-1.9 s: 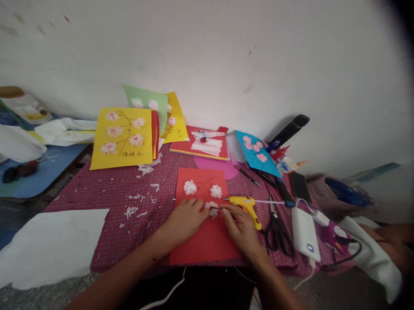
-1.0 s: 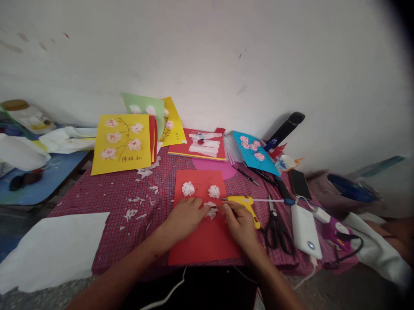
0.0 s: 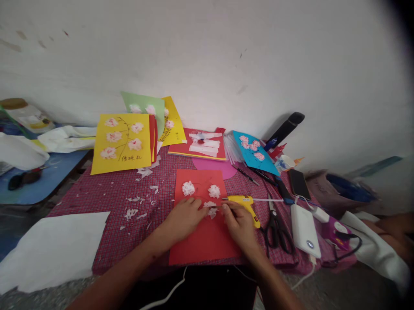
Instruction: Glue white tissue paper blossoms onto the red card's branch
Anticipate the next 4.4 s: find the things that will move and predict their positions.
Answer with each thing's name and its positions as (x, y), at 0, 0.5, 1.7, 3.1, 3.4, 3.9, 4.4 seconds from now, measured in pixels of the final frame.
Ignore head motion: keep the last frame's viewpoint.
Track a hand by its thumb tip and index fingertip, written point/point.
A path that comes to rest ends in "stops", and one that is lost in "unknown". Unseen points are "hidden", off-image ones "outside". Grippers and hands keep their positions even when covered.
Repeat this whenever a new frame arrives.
yellow hot glue gun: (245, 202) (245, 202) (255, 201) (229, 214) (229, 214) (228, 214) (224, 214)
thin wooden stick tool: (228, 208) (232, 211) (212, 246) stops
right hand: (225, 205)/(219, 205) (228, 212)/(221, 210) (251, 213)/(253, 209) (227, 220)/(229, 223) (227, 219)/(229, 223) (228, 220)/(229, 221) (227, 218)/(228, 220)

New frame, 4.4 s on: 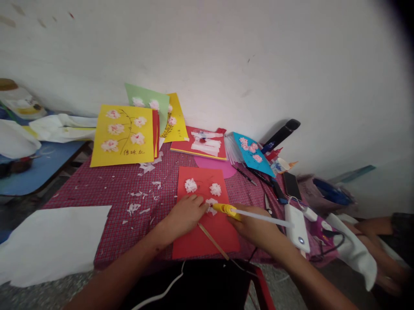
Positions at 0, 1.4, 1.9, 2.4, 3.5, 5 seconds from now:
yellow hot glue gun: (228, 210) (233, 220) (256, 203) (243, 205) stops
thin wooden stick tool: (213, 241) (213, 241) (213, 241) (213, 241) (216, 246) (216, 219)
small white tissue paper piece: hidden hidden hidden hidden (149, 168) (188, 219)
left hand: (203, 210)/(207, 209) (201, 211)/(204, 210) (199, 211)/(204, 210) (197, 212)/(205, 208) (148, 172)/(146, 176) (185, 221)/(188, 217)
right hand: (230, 215)/(230, 216) (232, 225)/(231, 229) (252, 211)/(252, 218) (243, 214)/(244, 216) (219, 249)/(211, 238) (208, 216)/(200, 219)

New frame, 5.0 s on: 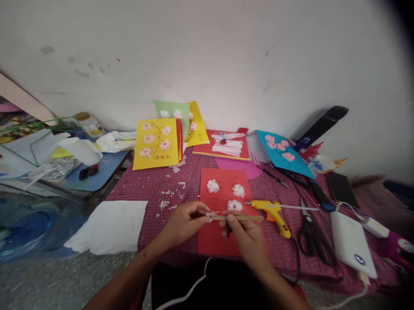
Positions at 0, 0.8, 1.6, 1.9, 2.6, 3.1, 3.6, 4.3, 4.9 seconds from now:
thin wooden stick tool: (238, 218) (194, 190) (257, 228) (259, 217) (257, 203) (255, 201) (249, 203) (252, 202) (280, 224)
small white tissue paper piece: (210, 216) (184, 210) (230, 239) (233, 228) (237, 202) (236, 203) stops
left hand: (208, 218)/(210, 215) (183, 208)/(182, 203) (230, 240)/(231, 236) (235, 230)/(237, 226) (234, 205)/(236, 205) (231, 205)/(234, 206) (227, 206)/(230, 208) (229, 211)/(231, 210) (207, 215)/(208, 218)
right hand: (229, 214)/(222, 217) (205, 211)/(205, 213) (252, 227)/(252, 235) (253, 212)/(252, 218) (243, 199)/(241, 203) (241, 197)/(240, 201) (238, 201)/(237, 204) (240, 200)/(238, 203) (268, 226)/(261, 220)

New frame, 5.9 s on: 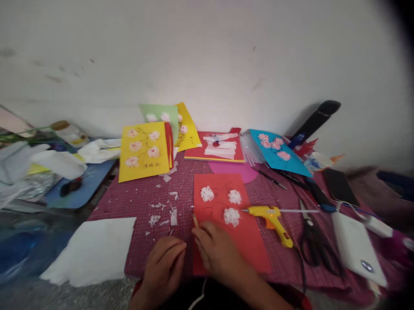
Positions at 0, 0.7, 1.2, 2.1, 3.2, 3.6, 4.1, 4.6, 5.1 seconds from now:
yellow hot glue gun: (270, 215) (270, 215) (270, 215) (282, 216) (262, 238) (254, 247) (253, 245) (252, 241) (245, 222)
thin wooden stick tool: (197, 226) (188, 236) stops
small white tissue paper piece: hidden (169, 174) (175, 205) (225, 244) (226, 252) stops
left hand: (178, 252)/(185, 246) (168, 181)/(166, 184) (175, 204)/(175, 209) (224, 242)/(224, 248) (226, 249)/(227, 253) stops
right hand: (200, 240)/(192, 231) (216, 271)/(208, 264) (246, 259)/(238, 253) (280, 232)/(283, 226) unknown

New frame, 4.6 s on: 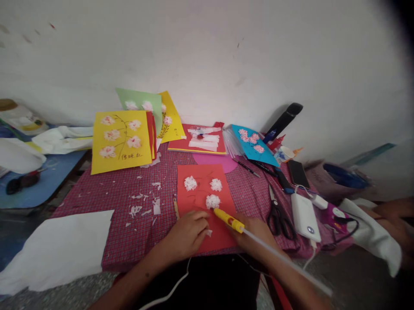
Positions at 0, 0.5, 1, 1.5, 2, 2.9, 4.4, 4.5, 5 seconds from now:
yellow hot glue gun: (232, 222) (226, 206) (251, 199) (246, 194) stops
thin wooden stick tool: (177, 209) (177, 209) (177, 209) (177, 209) (177, 209) (198, 237) (233, 237) (238, 241) (240, 226)
small white tissue paper piece: (209, 232) (209, 231) (208, 233) (210, 234) (157, 236) (171, 220) (205, 237) (207, 238) (212, 207)
left hand: (209, 231)/(211, 232) (208, 229)/(210, 232) (208, 230)/(209, 234) (207, 234)/(210, 238) (154, 236)/(157, 237) (171, 218)/(172, 221) (205, 237)/(207, 244) (207, 238)/(210, 244) (211, 213)/(211, 216)
right hand: (234, 224)/(233, 227) (230, 212)/(232, 213) (246, 213)/(251, 218) (245, 198)/(247, 206) (194, 228)/(193, 229) (208, 240)/(202, 236) (232, 235)/(226, 235) (232, 241)/(227, 236) (227, 223)/(223, 220)

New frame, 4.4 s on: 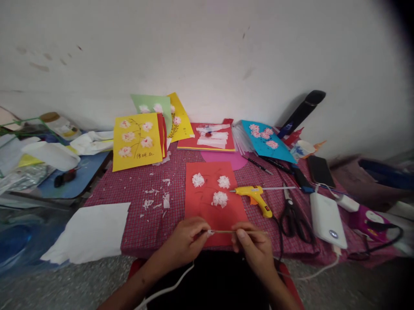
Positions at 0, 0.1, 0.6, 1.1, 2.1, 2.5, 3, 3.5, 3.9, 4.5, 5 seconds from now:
thin wooden stick tool: (232, 232) (237, 235) (241, 221) (239, 219) (239, 227) (243, 229) (244, 231) (251, 232) (245, 224) (257, 218) (266, 221)
small white tissue paper piece: (210, 232) (212, 233) (219, 204) stops
left hand: (210, 231)/(212, 239) (212, 233)/(215, 239) (217, 210)/(218, 213) (214, 207)/(216, 208) (215, 206)/(216, 208) (213, 207)/(216, 206) (208, 204)/(206, 206) (205, 203)/(204, 208) (162, 203)/(165, 197) (215, 222)/(224, 210) (216, 224)/(223, 211)
right hand: (237, 231)/(231, 231) (237, 237)/(231, 232) (233, 220)/(228, 217) (231, 217)/(225, 213) (229, 219)/(225, 216) (235, 225)/(230, 222) (235, 228)/(230, 224) (242, 229)/(236, 226) (236, 224)/(231, 220) (242, 218)/(237, 210) (251, 222)/(246, 213)

